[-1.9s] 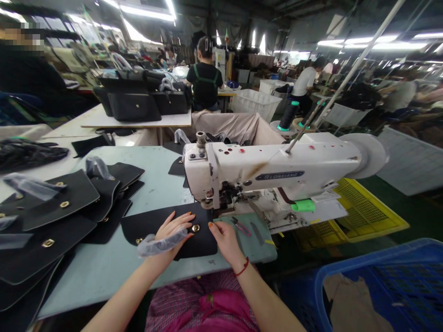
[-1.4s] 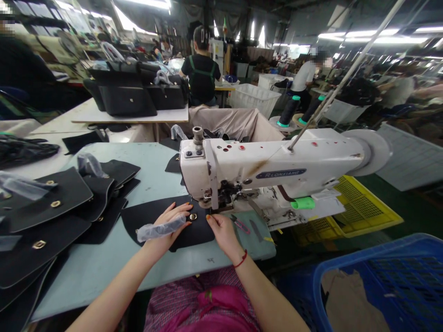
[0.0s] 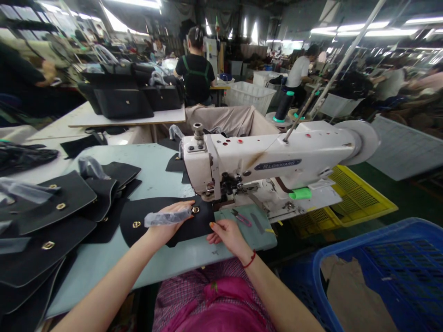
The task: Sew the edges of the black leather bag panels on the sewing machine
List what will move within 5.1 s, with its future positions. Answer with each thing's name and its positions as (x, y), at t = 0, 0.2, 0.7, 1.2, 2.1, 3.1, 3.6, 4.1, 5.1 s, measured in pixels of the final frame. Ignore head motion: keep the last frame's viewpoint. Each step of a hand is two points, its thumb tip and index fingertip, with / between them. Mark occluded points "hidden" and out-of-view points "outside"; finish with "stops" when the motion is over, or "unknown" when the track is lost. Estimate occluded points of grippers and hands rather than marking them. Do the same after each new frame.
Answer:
black leather bag panel with plastic-wrapped handle: (168, 219) (168, 220) (168, 218) (179, 210) (174, 213) (173, 211) (171, 212) (183, 237) (184, 250)
left hand: (190, 216)/(193, 207) (190, 215)/(193, 206) (190, 206)/(189, 205) (190, 198)/(181, 205) (203, 208)/(202, 218) (205, 205)/(206, 211) (205, 202)/(204, 209) (206, 204)/(214, 213) (206, 200)/(207, 190)
right hand: (210, 222)/(211, 233) (211, 222)/(211, 234) (210, 211)/(210, 223) (208, 202)/(207, 216) (209, 207)/(209, 217) (216, 236)/(215, 237) (217, 237)/(215, 238) (218, 238)/(215, 240) (204, 208)/(208, 222)

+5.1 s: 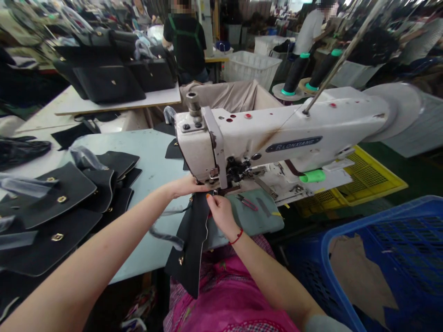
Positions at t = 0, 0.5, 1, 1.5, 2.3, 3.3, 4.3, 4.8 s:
black leather bag panel with plastic-wrapped handle: (192, 238) (219, 236) (214, 233) (216, 240) (217, 241) (210, 219) (201, 204) (193, 200)
left hand: (211, 187)/(211, 176) (214, 192)/(212, 189) (197, 220)/(193, 206) (212, 217)/(209, 212) (213, 215)/(210, 213) (208, 195)/(206, 193) (205, 184)/(203, 179) (203, 183)/(205, 175)
right hand: (209, 195)/(214, 209) (213, 195)/(221, 207) (220, 222)/(221, 228) (222, 228)/(221, 221) (223, 223)/(223, 233) (216, 201)/(215, 211) (215, 191)/(217, 204) (214, 191)/(212, 202)

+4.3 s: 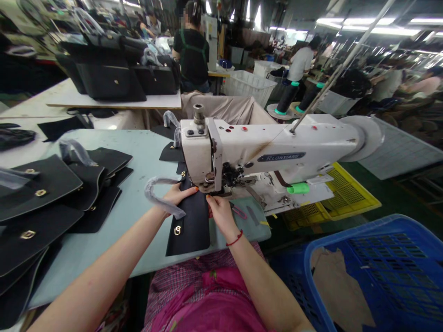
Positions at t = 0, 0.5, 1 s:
black leather bag panel with plastic-wrapped handle: (191, 208) (184, 204) (183, 203)

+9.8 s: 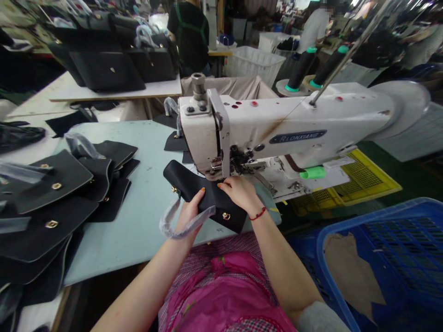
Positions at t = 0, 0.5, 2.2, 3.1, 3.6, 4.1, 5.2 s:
black leather bag panel with plastic-wrapped handle: (206, 194) (206, 194) (198, 179) (199, 184) (199, 185) (198, 182) (186, 176)
right hand: (220, 184)/(224, 189) (220, 184)/(225, 190) (215, 194)/(210, 198) (220, 207)/(215, 212) (217, 202)/(217, 214) (217, 194)/(216, 206) (220, 213)/(218, 222)

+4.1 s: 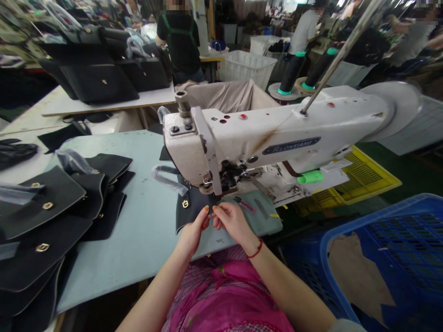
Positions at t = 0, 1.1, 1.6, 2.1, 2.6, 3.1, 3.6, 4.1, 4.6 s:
black leather bag panel with plastic-wrapped handle: (193, 195) (181, 188) (178, 201) (176, 217) (172, 215) (173, 225) (172, 229) (172, 229) (173, 225)
right hand: (213, 206)/(213, 218) (218, 223)/(217, 233) (219, 223)/(221, 234) (211, 197)/(212, 211) (205, 198)/(211, 211) (208, 197)/(215, 209) (208, 198)/(215, 209) (209, 196)/(217, 208) (212, 200)/(220, 213)

